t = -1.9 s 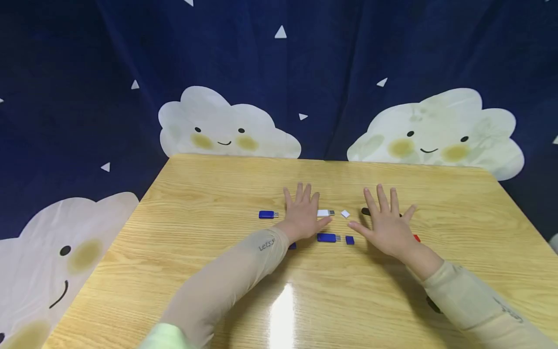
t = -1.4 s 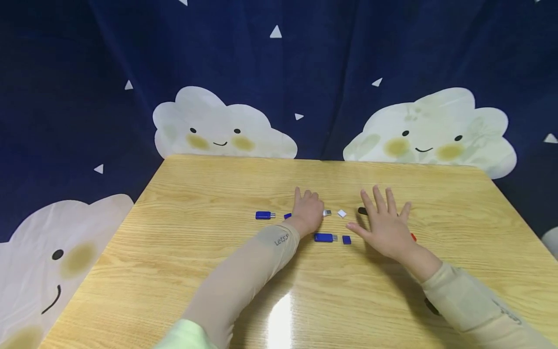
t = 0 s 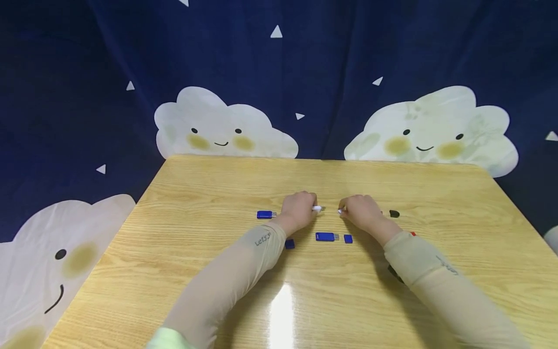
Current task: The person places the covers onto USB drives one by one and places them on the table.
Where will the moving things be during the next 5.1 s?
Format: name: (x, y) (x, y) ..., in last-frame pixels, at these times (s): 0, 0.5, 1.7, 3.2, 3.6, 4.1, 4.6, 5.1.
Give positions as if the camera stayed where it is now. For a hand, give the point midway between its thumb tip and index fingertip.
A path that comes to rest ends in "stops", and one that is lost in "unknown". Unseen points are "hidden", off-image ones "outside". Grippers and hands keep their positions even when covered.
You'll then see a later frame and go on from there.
white USB drive: (317, 208) (319, 208) (326, 212) (328, 218) (328, 219) (329, 220) (332, 214) (332, 214)
left hand: (317, 210) (320, 210) (328, 212) (333, 218) (333, 219) (334, 219) (333, 217) (329, 215)

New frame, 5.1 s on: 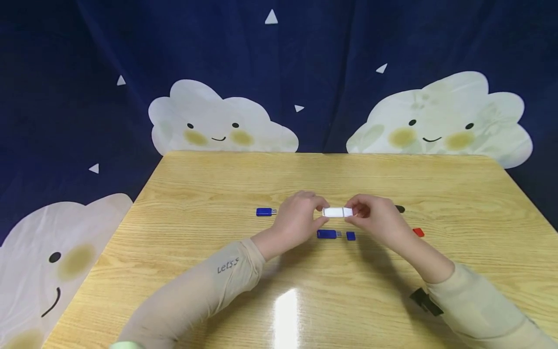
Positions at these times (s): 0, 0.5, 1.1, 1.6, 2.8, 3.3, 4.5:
left hand: (330, 214) (329, 211) (327, 208) (327, 208) (326, 210) (326, 218) (327, 234)
right hand: (349, 215) (347, 213) (347, 207) (345, 209) (345, 208) (346, 209) (355, 230)

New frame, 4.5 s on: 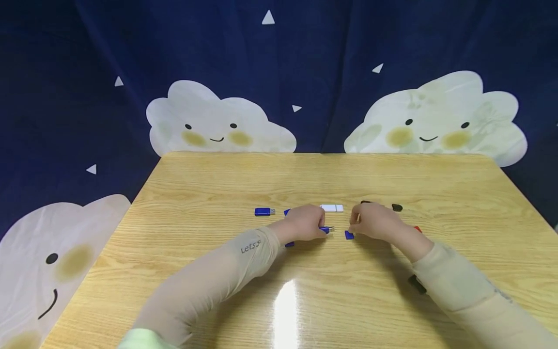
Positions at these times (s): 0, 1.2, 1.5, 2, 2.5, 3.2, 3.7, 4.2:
blue USB cap: (350, 235) (352, 232) (348, 232) (344, 231) (342, 233) stops
right hand: (353, 228) (353, 236) (348, 237) (344, 236) (343, 237) stops

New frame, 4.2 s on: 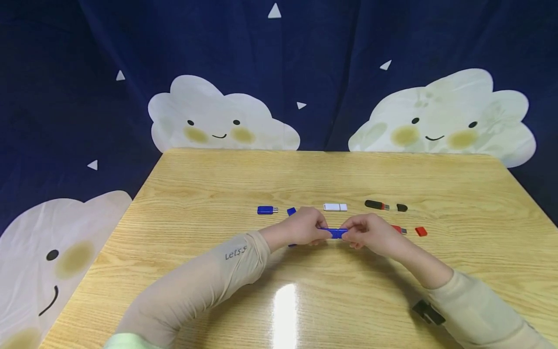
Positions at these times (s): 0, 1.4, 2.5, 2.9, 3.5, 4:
blue USB cap: (343, 233) (347, 233) (352, 235) (355, 230) stops
right hand: (343, 236) (345, 235) (354, 238) stops

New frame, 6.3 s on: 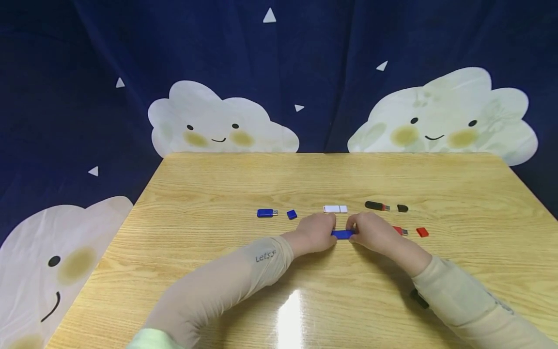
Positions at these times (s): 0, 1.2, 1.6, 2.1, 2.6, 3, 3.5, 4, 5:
blue USB drive: (267, 213) (267, 213) (265, 213) (264, 216) (264, 215) (265, 214) (279, 215) (296, 218) (306, 224)
blue USB cap: (292, 214) (292, 214) (292, 214) (292, 214) (292, 215) (303, 215) (323, 214) (330, 219) (330, 224)
left hand: (333, 235) (270, 216) (267, 216) (265, 219) (265, 218) (267, 218) (281, 219) (298, 222) (308, 228)
right hand: (351, 236) (345, 229) (318, 221) (294, 215) (297, 219) (307, 218) (326, 217) (333, 222) (333, 227)

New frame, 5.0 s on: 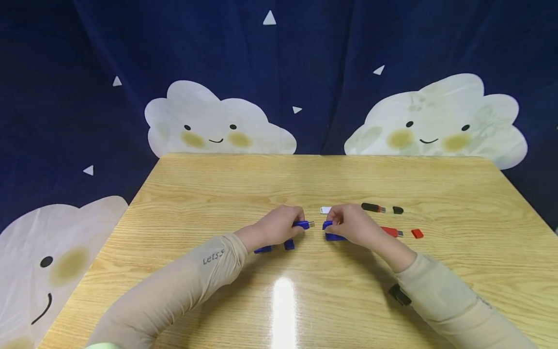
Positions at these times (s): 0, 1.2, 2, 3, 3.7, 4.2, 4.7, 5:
blue USB drive: (303, 225) (308, 228) stops
left hand: (305, 229) (309, 231) (312, 230) (313, 233) (316, 232) (316, 231) stops

